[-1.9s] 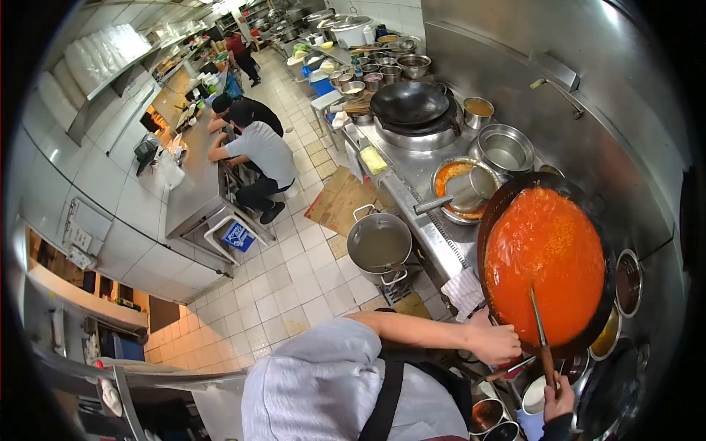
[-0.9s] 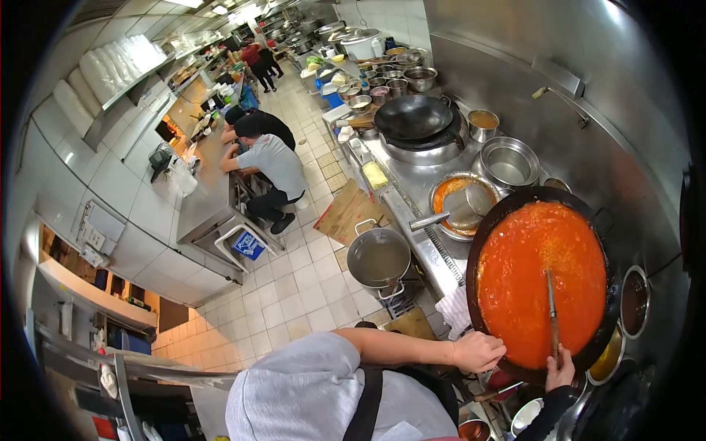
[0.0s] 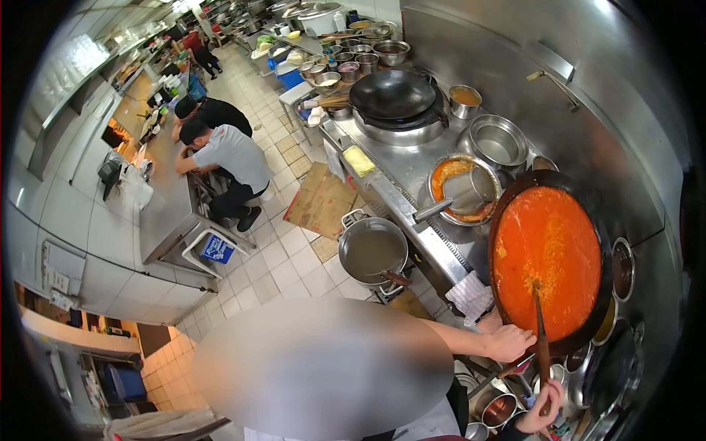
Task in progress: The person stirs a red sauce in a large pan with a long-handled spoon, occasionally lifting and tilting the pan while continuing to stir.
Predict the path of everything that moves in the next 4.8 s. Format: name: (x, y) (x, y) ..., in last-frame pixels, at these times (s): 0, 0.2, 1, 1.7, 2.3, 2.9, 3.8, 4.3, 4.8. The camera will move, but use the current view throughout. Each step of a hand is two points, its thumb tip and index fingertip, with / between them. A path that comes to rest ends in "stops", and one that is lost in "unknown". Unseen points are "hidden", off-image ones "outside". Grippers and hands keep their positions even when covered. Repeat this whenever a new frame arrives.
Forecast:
long metal spoon with wooden handle: (541, 336) (553, 319) (574, 304) (556, 372) (572, 315) (579, 319) (566, 367) (576, 315) (571, 313)
large black wok of red sauce: (548, 262) (553, 265) (559, 277) (557, 278) (561, 275) stops
right hand: (546, 389)/(545, 389) (564, 362)/(560, 361) (586, 330)/(576, 339) (566, 415)/(554, 416) (578, 343)/(569, 347) (581, 340)/(573, 344) (565, 403)/(554, 407) (575, 345)/(568, 346) (578, 340)/(569, 345)

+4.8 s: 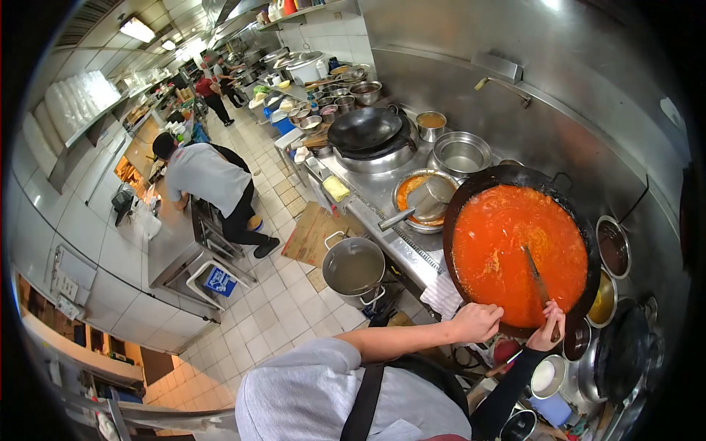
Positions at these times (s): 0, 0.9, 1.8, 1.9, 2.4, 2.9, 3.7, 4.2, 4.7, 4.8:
long metal spoon with wooden handle: (539, 283) (542, 337) (543, 259) (537, 260) (517, 290) (515, 300) (538, 249) (541, 237) (526, 249) (526, 263)
large black wok of red sauce: (521, 251) (536, 257) stops
right hand: (555, 310)/(547, 318) (529, 381)/(526, 385) (554, 285)/(547, 289) (551, 286)/(544, 290) (535, 333)/(528, 338) (533, 346)/(525, 350) (549, 279)/(544, 278) (565, 271)/(556, 271) (551, 286)/(542, 290) (546, 296)/(538, 300)

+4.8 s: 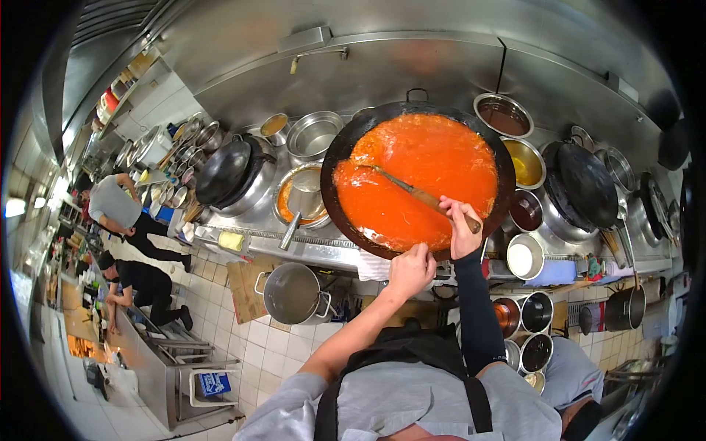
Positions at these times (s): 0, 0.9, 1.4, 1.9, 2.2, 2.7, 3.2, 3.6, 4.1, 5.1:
long metal spoon with wooden handle: (414, 192) (476, 242) (470, 188) (431, 179) (426, 213) (458, 254) (456, 205) (447, 180) (437, 218) (472, 200)
right hand: (455, 205)/(450, 214) (506, 284)/(508, 288) (485, 221)/(488, 223) (452, 199)/(452, 203) (452, 241)/(454, 245) (487, 295)/(490, 297) (471, 231)/(473, 234) (460, 196)/(460, 199) (456, 244)/(456, 248) (484, 230)/(486, 231)

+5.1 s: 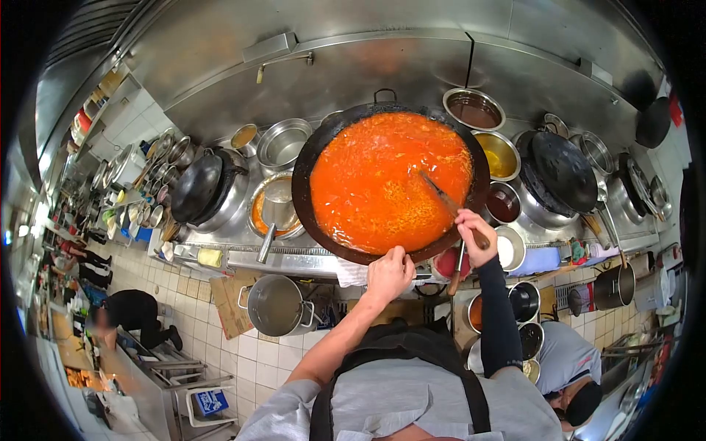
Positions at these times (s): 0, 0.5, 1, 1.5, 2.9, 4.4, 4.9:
long metal spoon with wooden handle: (446, 198) (405, 190) (425, 250) (453, 233) (439, 260) (421, 244) (460, 256)
right hand: (460, 227)/(463, 229) (433, 209)/(433, 213) (457, 281)/(457, 283) (477, 273)/(481, 274) (477, 298)/(479, 297) (451, 275)/(454, 277) (522, 309)/(509, 280)

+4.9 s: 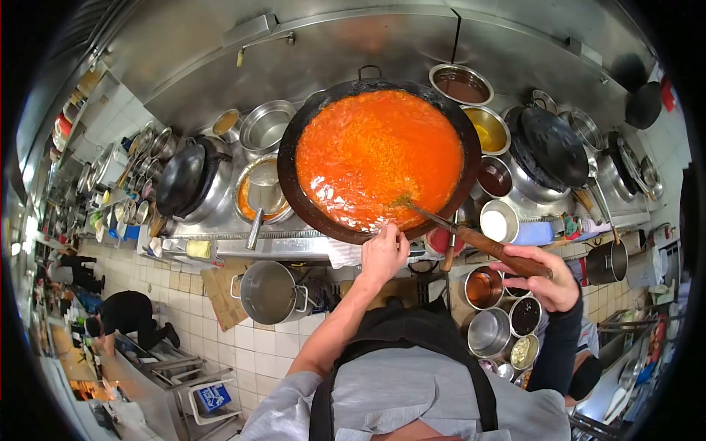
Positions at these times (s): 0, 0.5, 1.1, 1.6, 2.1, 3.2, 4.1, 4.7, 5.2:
long metal spoon with wooden handle: (460, 230) (419, 199) (431, 165) (472, 192) (496, 191) (411, 150) (438, 224) (395, 195) (383, 154)
right hand: (527, 283)/(511, 253) (452, 230)/(450, 216) (452, 195)/(451, 181) (511, 224)/(506, 208) (548, 227)/(539, 207) (449, 171)/(443, 158) (483, 251)/(478, 236) (425, 220)/(423, 206) (405, 187)/(407, 173)

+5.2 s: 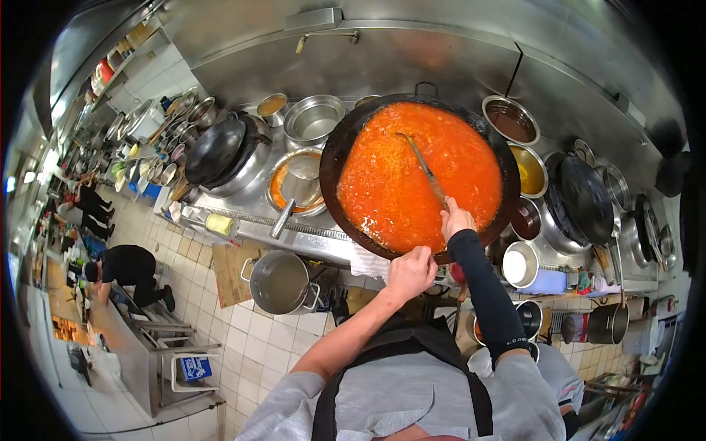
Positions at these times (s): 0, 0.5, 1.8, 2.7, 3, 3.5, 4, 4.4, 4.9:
long metal spoon with wooden handle: (429, 175) (449, 191) (474, 220) (441, 210) (447, 242) (483, 263) (474, 217) (448, 193) (440, 221)
large black wok of red sauce: (419, 178) (404, 182) (407, 180) (409, 184) (409, 184) (410, 182) (409, 181) (413, 180) (428, 182)
right hand: (443, 212)/(447, 198) (467, 219)/(468, 205) (509, 255)/(505, 237) (467, 240)/(467, 224) (478, 276)/(475, 261) (531, 301)/(528, 282) (505, 248)/(500, 231) (466, 223)/(466, 207) (462, 256)/(462, 241)

